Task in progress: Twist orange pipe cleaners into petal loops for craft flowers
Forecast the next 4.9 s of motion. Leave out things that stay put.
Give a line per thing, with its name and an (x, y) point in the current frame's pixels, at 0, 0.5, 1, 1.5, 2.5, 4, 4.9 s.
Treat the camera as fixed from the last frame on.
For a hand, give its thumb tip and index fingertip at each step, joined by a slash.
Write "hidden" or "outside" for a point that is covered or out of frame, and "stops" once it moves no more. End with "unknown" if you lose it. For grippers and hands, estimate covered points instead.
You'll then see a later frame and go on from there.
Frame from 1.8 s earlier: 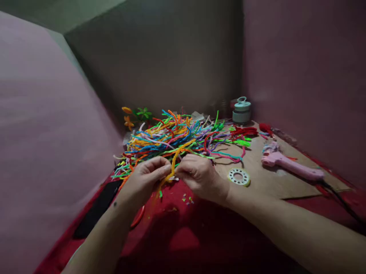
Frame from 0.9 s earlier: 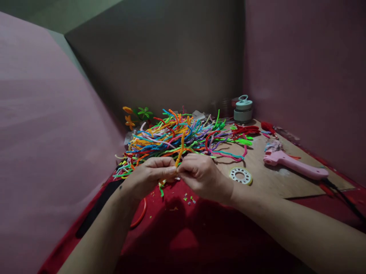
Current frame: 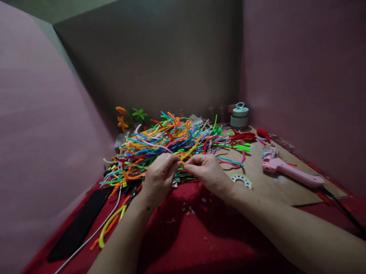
orange pipe cleaner: (183, 158) (183, 171) (180, 176) (180, 174) (184, 174) (182, 172) (190, 166)
left hand: (180, 165)/(181, 166) (180, 169)/(177, 176) (177, 168)/(175, 174) (179, 169)/(179, 173) (183, 166)/(180, 168) (179, 164)/(178, 167) (186, 165)/(188, 170)
right hand: (183, 166)/(186, 172) (185, 160)/(183, 172) (178, 178)/(184, 186) (179, 181)/(184, 189) (179, 175)/(183, 182) (180, 179)/(183, 184) (183, 166)/(187, 170)

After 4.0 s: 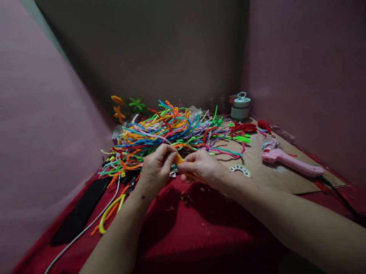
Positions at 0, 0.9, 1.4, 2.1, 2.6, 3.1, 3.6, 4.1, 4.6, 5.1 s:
orange pipe cleaner: (180, 161) (188, 155) (193, 150) (191, 151) (191, 149) (192, 146) (192, 145) (188, 150) (187, 153) (187, 156)
left hand: (177, 154)/(176, 157) (184, 155)/(186, 160) (194, 167)/(192, 176) (196, 169)/(189, 177) (193, 157)/(191, 170) (187, 161)/(190, 153) (189, 168)/(192, 163) (182, 165)/(190, 164) (185, 168)/(189, 170) (184, 171)/(185, 174)
right hand: (178, 169)/(181, 173) (181, 156)/(185, 159) (186, 152)/(188, 154) (186, 153)/(188, 154) (186, 152)/(187, 150) (189, 145)/(193, 147) (188, 147)/(195, 150) (183, 153)/(190, 153) (183, 158)/(188, 155) (183, 161)/(189, 157)

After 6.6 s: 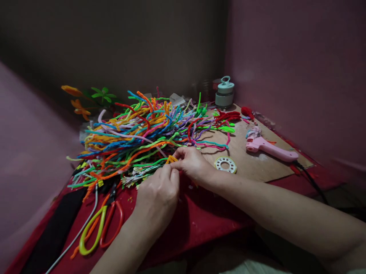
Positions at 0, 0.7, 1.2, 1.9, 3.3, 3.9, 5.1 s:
left hand: (171, 177)/(173, 180) (174, 178)/(177, 176) (172, 177)/(177, 173) (170, 168)/(161, 155) (177, 177)/(177, 161) (175, 180)/(176, 178) (170, 164)/(169, 165)
right hand: (170, 167)/(174, 164) (173, 169)/(174, 166) (171, 171)/(175, 168) (166, 166)/(171, 167) (168, 160)/(170, 161) (169, 151)/(173, 155) (163, 156)/(169, 160)

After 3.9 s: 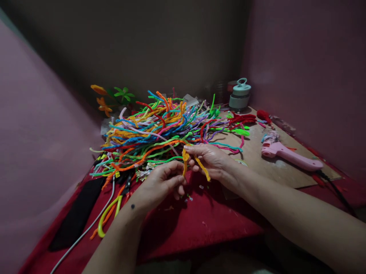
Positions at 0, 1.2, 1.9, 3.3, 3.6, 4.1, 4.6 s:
orange pipe cleaner: (186, 156) (184, 155) (180, 153) (175, 152) (175, 154) (173, 152) (179, 155)
left hand: (189, 178)/(189, 176) (185, 161)/(183, 162) (181, 161)/(179, 162) (181, 164)/(178, 163) (181, 163)/(178, 160) (179, 163)/(175, 157) (182, 165)/(180, 167)
right hand: (183, 149)/(187, 153) (179, 153)/(184, 157) (179, 150)/(182, 161) (178, 156)/(180, 156) (177, 156)/(182, 159) stops

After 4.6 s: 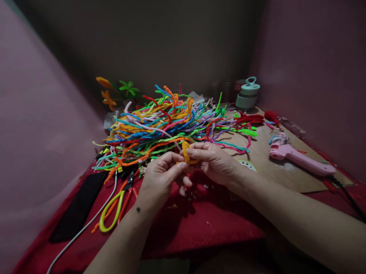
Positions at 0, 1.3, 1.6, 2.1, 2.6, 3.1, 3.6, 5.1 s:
orange pipe cleaner: (186, 152) (188, 155) (189, 157) (190, 157) (190, 159) (189, 161) (187, 150) (183, 160)
left hand: (189, 163)/(186, 164) (192, 163)/(188, 167) (193, 165)/(185, 172) (193, 165)/(184, 174) (191, 166)/(182, 173) (190, 166)/(183, 175) (184, 159)/(176, 159) (183, 157)/(183, 160)
right hand: (187, 150)/(188, 156) (189, 146)/(192, 155) (190, 146)/(194, 154) (191, 148)/(197, 155) (190, 147)/(197, 154) (188, 147)/(193, 154) (182, 157)/(183, 162) (180, 166)/(186, 174)

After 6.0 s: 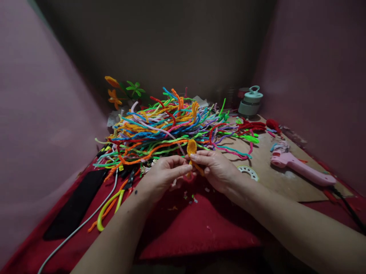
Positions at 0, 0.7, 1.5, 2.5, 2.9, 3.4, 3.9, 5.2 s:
orange pipe cleaner: (192, 151) (194, 153) (187, 161) (198, 150) (203, 145) (197, 149) (196, 155) (197, 156)
left hand: (193, 165)/(190, 171) (191, 164)/(189, 172) (187, 160)/(188, 164) (197, 165)/(194, 167) (203, 169)/(200, 167) (191, 158)/(189, 166) (187, 162)/(186, 167) (191, 165)/(188, 172)
right hand: (189, 158)/(188, 159) (189, 158)/(192, 163) (183, 173)/(190, 178) (192, 153)/(193, 152) (198, 147)/(199, 149) (193, 155)/(191, 155) (192, 162)/(190, 165) (192, 160)/(189, 165)

